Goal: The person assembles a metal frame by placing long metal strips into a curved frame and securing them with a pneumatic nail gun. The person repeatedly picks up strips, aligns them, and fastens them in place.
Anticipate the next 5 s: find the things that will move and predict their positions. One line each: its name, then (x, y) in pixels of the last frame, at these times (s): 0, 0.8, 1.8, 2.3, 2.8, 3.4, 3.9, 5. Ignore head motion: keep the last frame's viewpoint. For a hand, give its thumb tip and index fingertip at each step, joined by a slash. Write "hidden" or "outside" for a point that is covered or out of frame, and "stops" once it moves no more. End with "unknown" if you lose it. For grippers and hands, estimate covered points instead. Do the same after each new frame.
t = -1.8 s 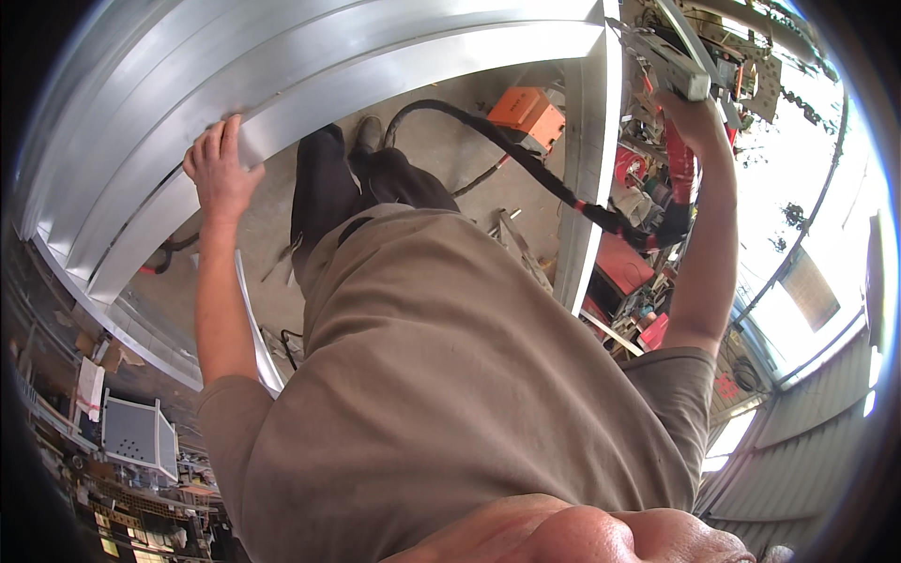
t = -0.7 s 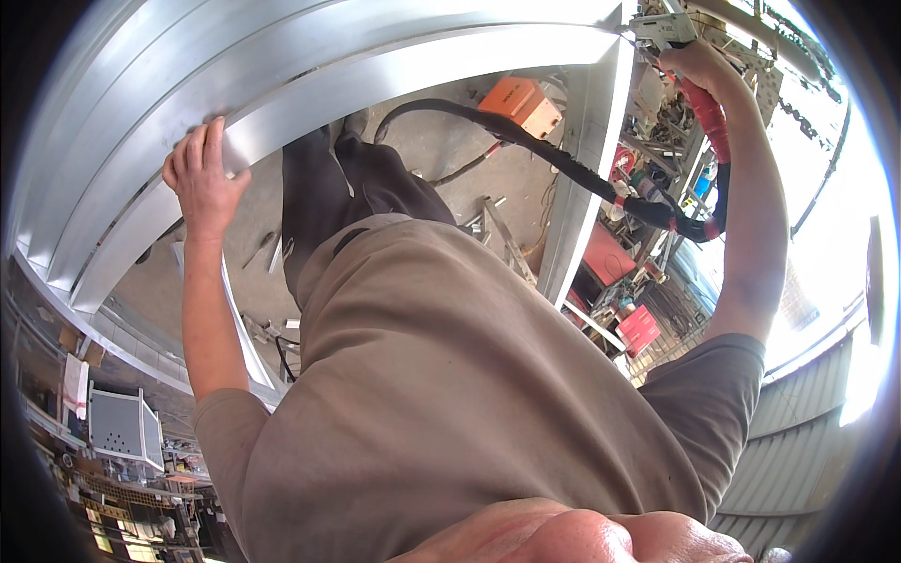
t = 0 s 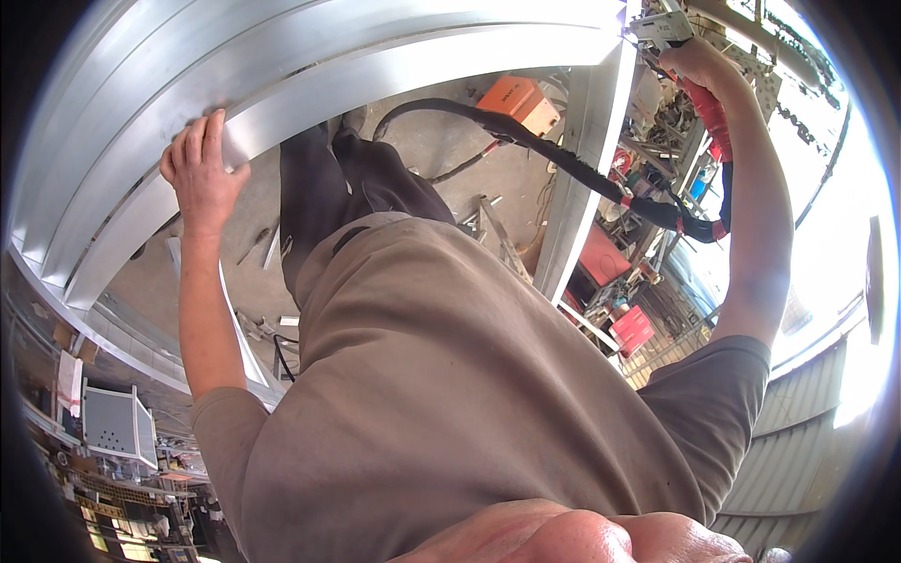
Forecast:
handheld welding gun with red-wrapped handle: (663, 30) (670, 34) (547, 184) (550, 197) (549, 218) (551, 212) (559, 203) (567, 197)
long aluminium slat: hidden hidden outside outside (315, 103) (319, 104) (316, 117) (297, 128)
right hand: (662, 59)/(668, 62) (668, 70)/(674, 69) (521, 213)/(549, 178) (521, 218)/(550, 193) (523, 232)/(531, 223) (524, 227)/(530, 221) (530, 219)/(536, 212) (537, 213)/(541, 204)

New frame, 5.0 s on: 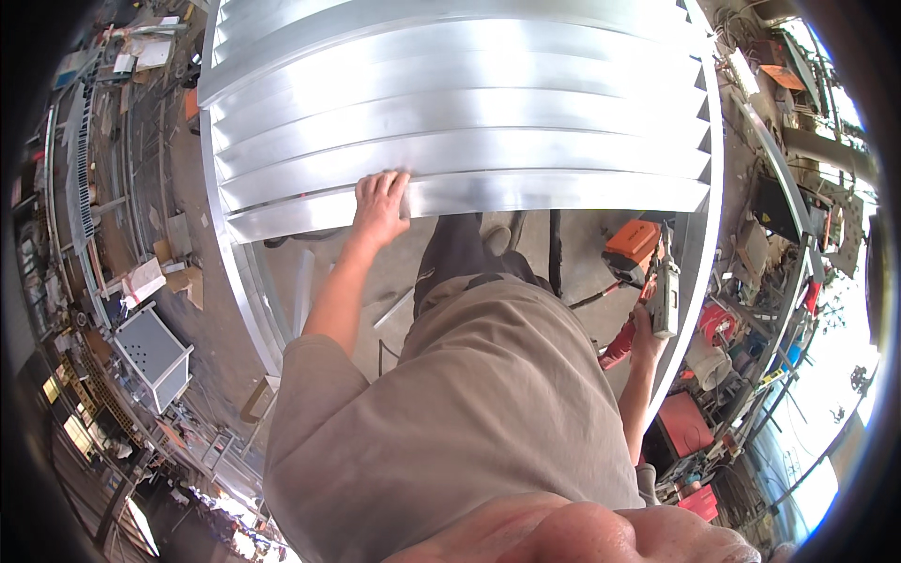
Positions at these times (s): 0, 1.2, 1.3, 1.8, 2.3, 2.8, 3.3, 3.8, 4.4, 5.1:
handheld welding gun with red-wrapped handle: (664, 296) (639, 265) (638, 253) (634, 213) (629, 202) (635, 209) (629, 210) (643, 222) (694, 284) (698, 303)
long aluminium slat: (465, 193) (453, 197) (453, 189) (454, 180) (465, 185) (465, 185) (465, 185) (489, 164) (488, 142) (477, 140)
left hand: (401, 216)/(406, 176) (408, 209)/(412, 163) (404, 196)/(408, 148) (407, 164)/(416, 117) (420, 44)/(409, 21) outside outside (479, 146)/(483, 89) (474, 154)/(475, 103) (452, 137)/(459, 126)
right hand: (638, 308)/(643, 302) (614, 284)/(623, 267) (609, 274)/(618, 259) (598, 233)/(608, 219) (600, 215)/(606, 204) (601, 221)/(609, 208) (596, 224)/(612, 200) (609, 235)/(625, 216) (661, 289)/(666, 281) (662, 302)/(668, 290)

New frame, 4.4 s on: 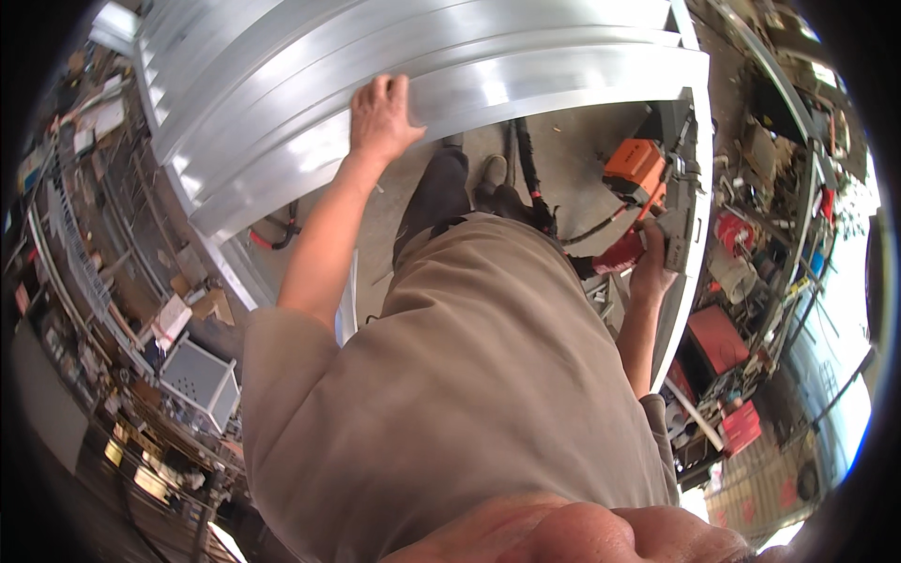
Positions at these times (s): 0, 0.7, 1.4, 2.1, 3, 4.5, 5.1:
handheld welding gun with red-wrapped handle: (683, 214) (690, 234) (694, 225) (683, 218) (690, 230) (671, 242) (663, 239)
long aluminium slat: (443, 101) (429, 105) (413, 123) (422, 121) (441, 165) (472, 148) (469, 147)
left hand: (422, 125)/(406, 76) (390, 119)/(392, 107) (403, 131)/(407, 121) (415, 144)/(397, 99) (432, 194)/(431, 145) (420, 184)/(421, 140) (422, 182)/(422, 138)
right hand: (646, 224)/(651, 214) (651, 237)/(657, 222) (652, 233)/(657, 217) (644, 225)/(648, 210) (651, 233)/(654, 218) (636, 247)/(644, 231) (624, 246)/(632, 229)

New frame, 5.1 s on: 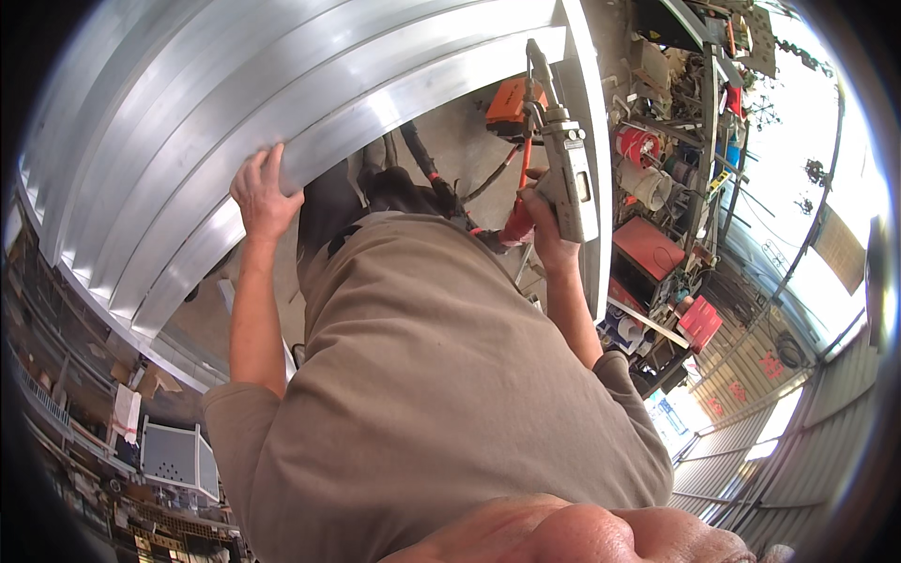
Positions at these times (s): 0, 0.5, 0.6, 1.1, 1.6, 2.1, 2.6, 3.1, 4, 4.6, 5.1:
handheld welding gun with red-wrapped handle: (569, 176) (564, 174) (563, 174) (562, 171) (563, 169) (577, 157) (591, 145) (632, 44) (609, 14) (602, 12) (595, 11)

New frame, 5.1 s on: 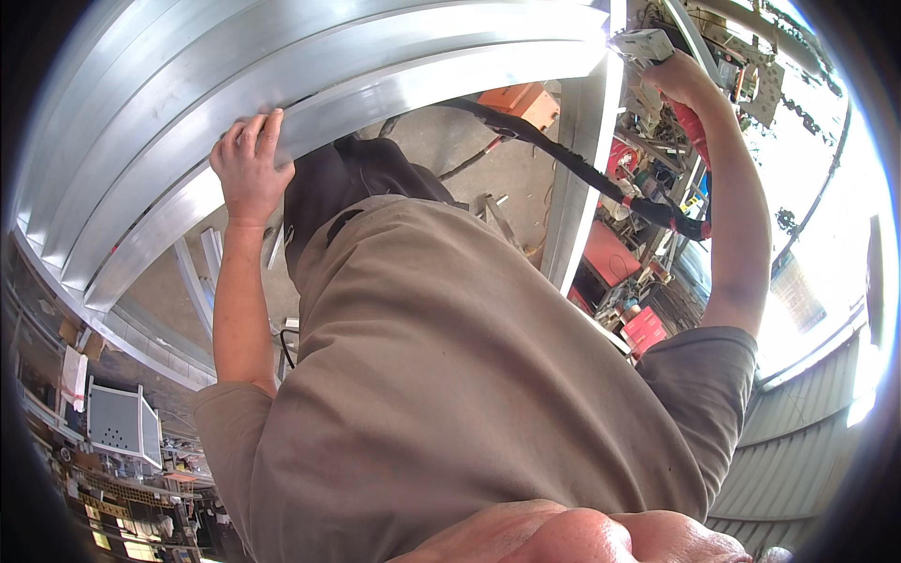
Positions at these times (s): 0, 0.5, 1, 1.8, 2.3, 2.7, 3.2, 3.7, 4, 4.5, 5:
handheld welding gun with red-wrapped handle: (643, 45) (644, 44) (647, 46) (698, 113) (541, 170) (543, 180) (548, 218) (549, 251) (549, 254) (545, 252) (537, 247)
long aluminium slat: (328, 114) (328, 114) (328, 113) (326, 109) (269, 113) stops
long aluminium slat: hidden hidden hidden hidden hidden hidden (324, 249) (434, 286) (406, 273) (344, 215) (303, 203)
right hand: (642, 72)/(650, 77) (644, 73)/(651, 76) (651, 78)/(656, 80) (666, 132)/(668, 116) (519, 200)/(544, 163) (511, 208)/(528, 183) (524, 241)/(552, 211) (529, 268)/(547, 246) (526, 269)/(543, 250) (516, 269)/(530, 250) (506, 265)/(520, 247)

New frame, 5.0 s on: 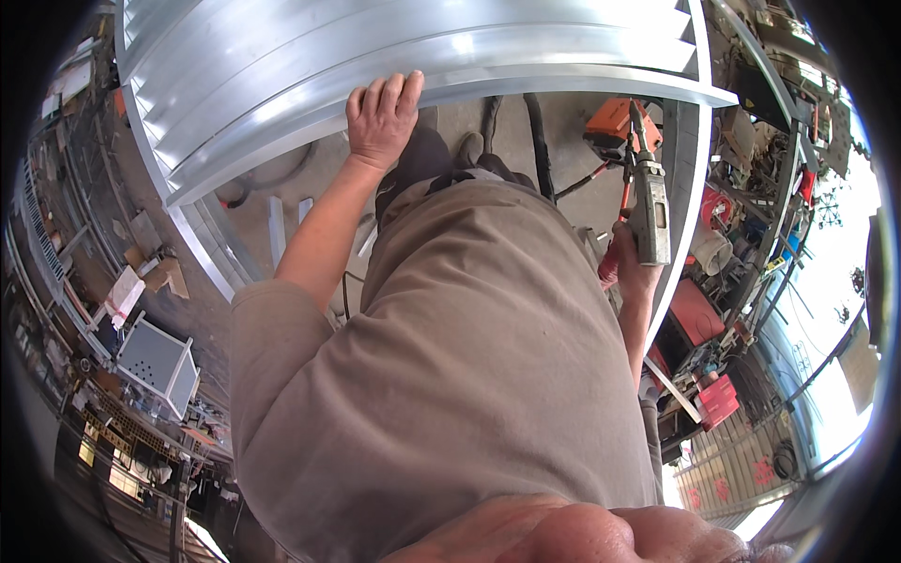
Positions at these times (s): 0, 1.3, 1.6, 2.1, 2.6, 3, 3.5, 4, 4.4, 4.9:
handheld welding gun with red-wrapped handle: (650, 208) (668, 293) (658, 299) (652, 281) (657, 274) (665, 249) (679, 246) (675, 248) (688, 266) (678, 267)
long aluminium slat: (443, 84) (379, 84) (366, 81) (388, 85) (438, 60) hidden (94, 100) (306, 38) (391, 116) (416, 114)
left hand: (404, 103)/(419, 74) (291, 85)/(291, 90) (276, 88)/(281, 91) (331, 105)/(333, 74) (390, 127)/(381, 33) unknown
right hand: (619, 226)/(633, 209) (624, 271)/(634, 260) (617, 267)/(627, 255) (609, 265)/(619, 251) (623, 262)/(633, 248) (634, 246)/(643, 235) (647, 244)/(652, 229) (645, 248)/(651, 234) (651, 258)/(655, 243) (643, 263)/(648, 246)

